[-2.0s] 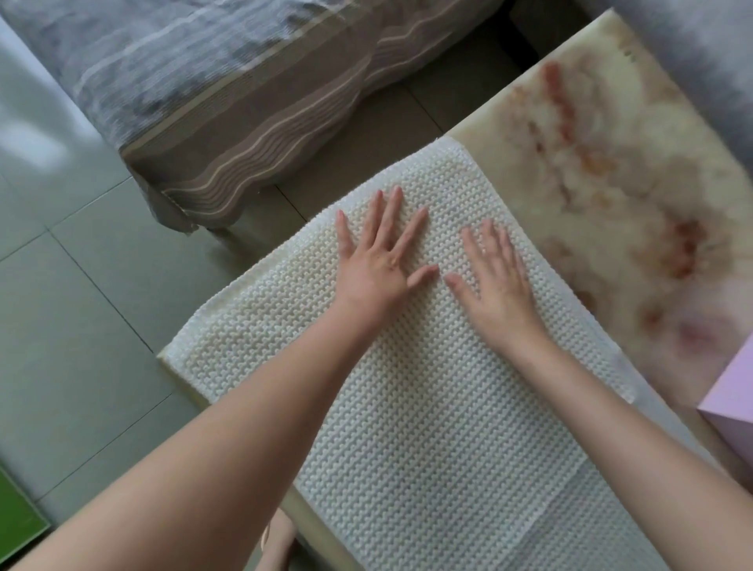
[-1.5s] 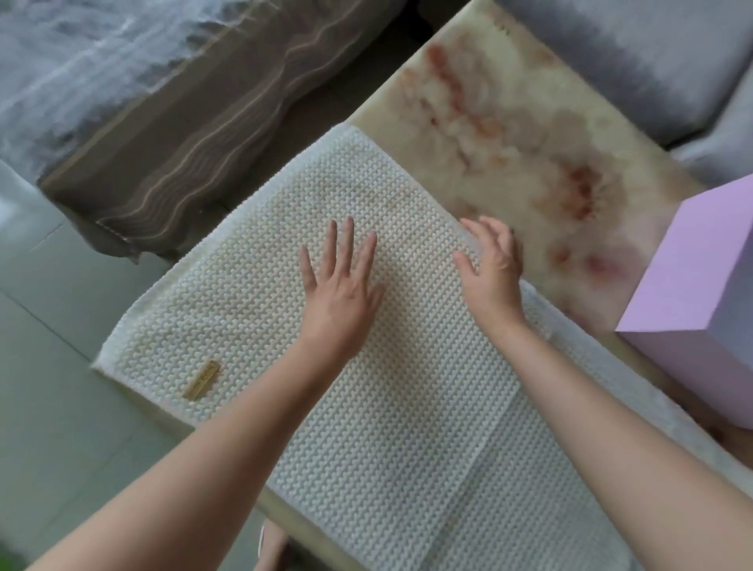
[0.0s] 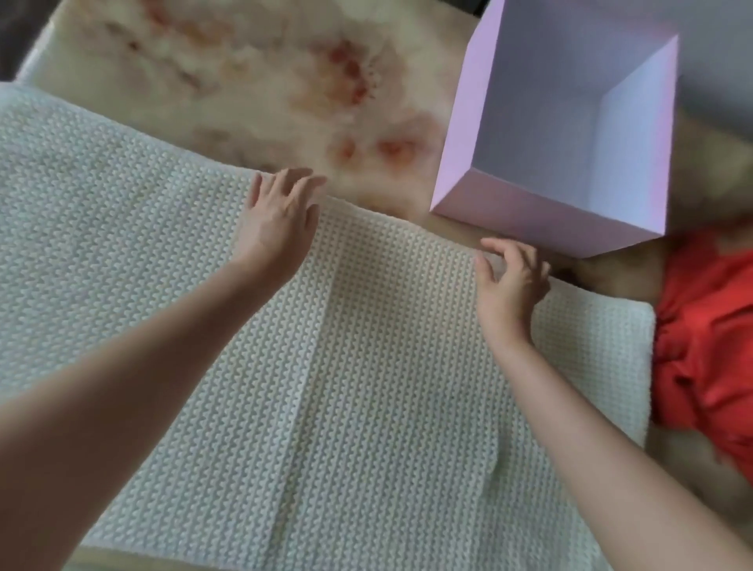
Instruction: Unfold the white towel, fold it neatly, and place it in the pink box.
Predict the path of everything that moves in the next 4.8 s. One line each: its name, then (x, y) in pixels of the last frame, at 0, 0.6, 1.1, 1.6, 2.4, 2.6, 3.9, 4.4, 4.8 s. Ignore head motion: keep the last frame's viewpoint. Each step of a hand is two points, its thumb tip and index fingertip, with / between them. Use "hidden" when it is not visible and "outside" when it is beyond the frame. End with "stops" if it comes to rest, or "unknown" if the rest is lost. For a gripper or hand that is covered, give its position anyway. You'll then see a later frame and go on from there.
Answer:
white knitted towel: (312, 383) (280, 375) (274, 362) (291, 365) (316, 350) (315, 349) (280, 340) (306, 355) (334, 341)
left hand: (311, 205)/(316, 181) (466, 238)/(463, 227) (531, 320)/(546, 280) (592, 364)/(602, 315) (625, 502)/(641, 448) (619, 498)/(633, 443) outside/(553, 570) (667, 429)/(645, 390) (639, 371)/(607, 317)
right hand: (479, 255)/(483, 242) (595, 268)/(600, 271) (631, 316)/(628, 299) (647, 344)/(659, 317) outside/(622, 556) outside/(639, 567) outside outside outside

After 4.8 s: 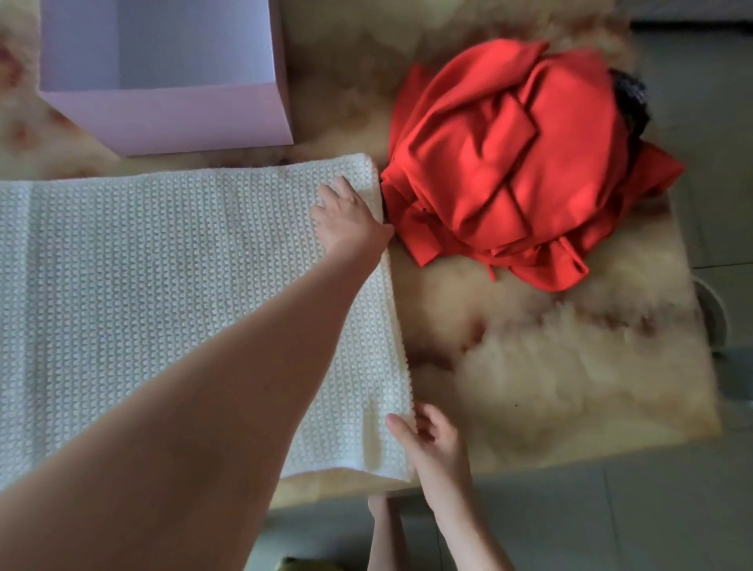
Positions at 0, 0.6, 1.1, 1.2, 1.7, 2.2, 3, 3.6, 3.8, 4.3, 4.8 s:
white knitted towel: (124, 312) (132, 312) (262, 309) (307, 309) (345, 310) (247, 324) (208, 317) (97, 343) (81, 338) (62, 331) (77, 316)
left hand: (390, 225)/(338, 186) (341, 215)/(365, 208) (564, 192)/(572, 158) (625, 187)/(631, 152) (521, 189)/(535, 154) (296, 203)/(276, 160) (284, 406)/(277, 403) outside outside outside outside
right hand: (386, 422)/(397, 414) (392, 431)/(403, 429) (552, 433)/(561, 431) (614, 438)/(623, 433) (561, 450)/(576, 440) (275, 439)/(285, 423) (301, 197)/(279, 203) (14, 185)/(5, 177) outside outside (70, 483)/(83, 419)

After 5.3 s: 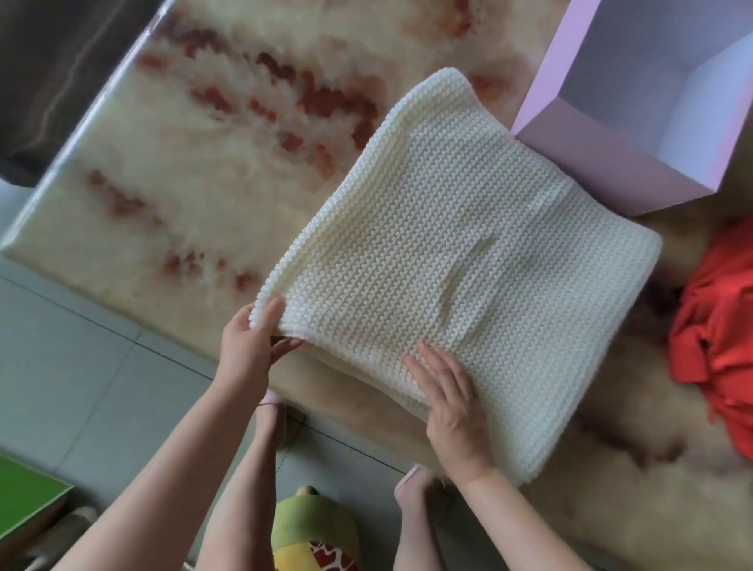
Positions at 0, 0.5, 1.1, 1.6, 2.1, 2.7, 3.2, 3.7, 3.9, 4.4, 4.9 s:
white knitted towel: (461, 271) (474, 286) (476, 280) (464, 288) (471, 287) (475, 294) (454, 281) (480, 290) (479, 290) (492, 296) (491, 296)
left hand: (279, 297)/(283, 298) (296, 257)/(292, 258) (394, 149)/(385, 161) (448, 86)/(425, 101) (441, 91)/(419, 90) (373, 210)/(348, 205) (343, 274)/(303, 267) (302, 290)/(293, 284) (320, 303)/(309, 268) (479, 368)/(490, 322) (480, 367)/(491, 314)
right hand: (438, 384)/(413, 351) (448, 437)/(417, 379) (456, 406)/(444, 370) (594, 273)/(621, 259) (635, 246)/(646, 256) (537, 400)/(558, 408) (496, 492)/(554, 465) (555, 506)/(576, 503) (520, 506)/(539, 511) (588, 371)/(605, 376) (594, 351)/(607, 355)

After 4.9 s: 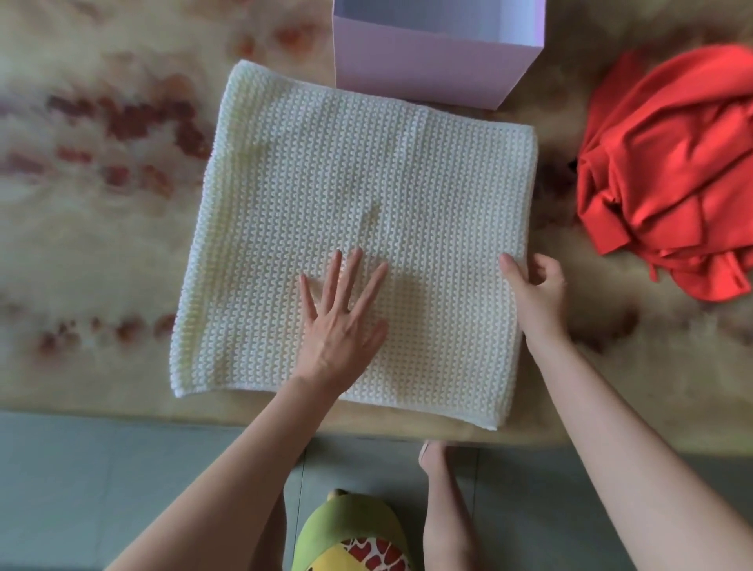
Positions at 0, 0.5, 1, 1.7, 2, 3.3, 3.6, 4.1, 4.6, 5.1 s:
white knitted towel: (362, 247) (359, 248) (359, 248) (357, 250) (325, 254) (271, 245) (274, 246) (264, 239) (266, 250) (263, 264)
left hand: (386, 321)/(378, 264) (406, 274)/(392, 218) (460, 339)/(453, 310) (497, 390)/(479, 327) (375, 387)/(344, 344) (185, 343)/(144, 326) (202, 346)/(152, 318) (181, 279)/(149, 255) (188, 287)/(153, 260) (171, 359)/(156, 309)
right hand: (502, 259)/(520, 258) (471, 210)/(491, 173) (523, 290)/(531, 283) (511, 167)/(521, 151) (430, 113)/(453, 91) (232, 174)/(223, 119) (240, 187)/(235, 129) (323, 249)/(377, 202) (297, 322)/(353, 262) (293, 412)/(345, 334)

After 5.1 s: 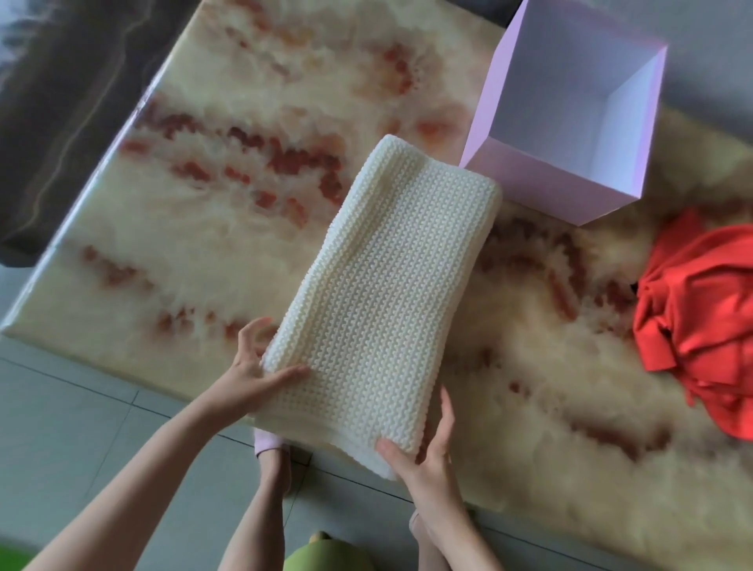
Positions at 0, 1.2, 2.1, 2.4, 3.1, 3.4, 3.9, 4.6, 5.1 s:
white knitted towel: (379, 306) (427, 234) (427, 226) (429, 232) (447, 235) (608, 117) outside (574, 111) (577, 110)
left hand: (311, 372)/(277, 320) (394, 208)/(360, 149) (394, 212)/(403, 197) (393, 233)/(397, 213) (424, 247)/(425, 201) (570, 117)/(581, 53) outside (562, 128)/(561, 86) (589, 141)/(604, 107)
right hand: (376, 444)/(436, 386) (478, 233)/(497, 244) (476, 257)/(513, 243) (471, 271)/(502, 241) (486, 297)/(507, 227) (656, 215)/(691, 115) (728, 72)/outside (568, 154)/(612, 108) (625, 194)/(653, 163)

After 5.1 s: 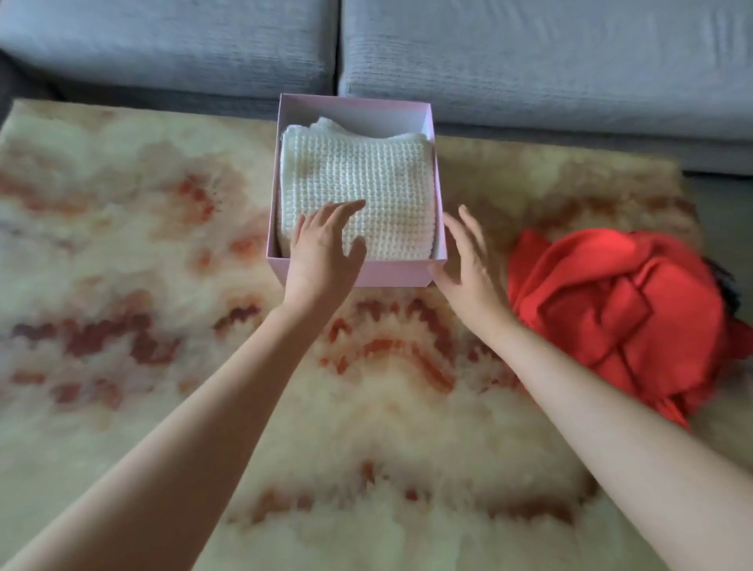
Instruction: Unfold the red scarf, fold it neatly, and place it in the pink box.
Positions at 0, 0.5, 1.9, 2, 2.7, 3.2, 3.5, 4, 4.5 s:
red scarf: (618, 312) (609, 322) (511, 393) (500, 396) (461, 408) (447, 411) (444, 410) (432, 407) (430, 401)
left hand: (358, 235)/(361, 198) (421, 419)/(433, 394) (403, 426)/(406, 443) (377, 427)/(381, 442) (417, 466)/(412, 445) (332, 436)/(342, 463) (334, 448)/(347, 456) (303, 435)/(310, 434) (331, 429)/(330, 410)
right hand: (430, 261)/(446, 222) (531, 410)/(532, 381) (602, 475)/(595, 476) (625, 493)/(614, 492) (426, 547)/(418, 532) (481, 471)/(495, 442) (468, 448)/(471, 438) (521, 449)/(517, 444) (562, 382)/(572, 378)

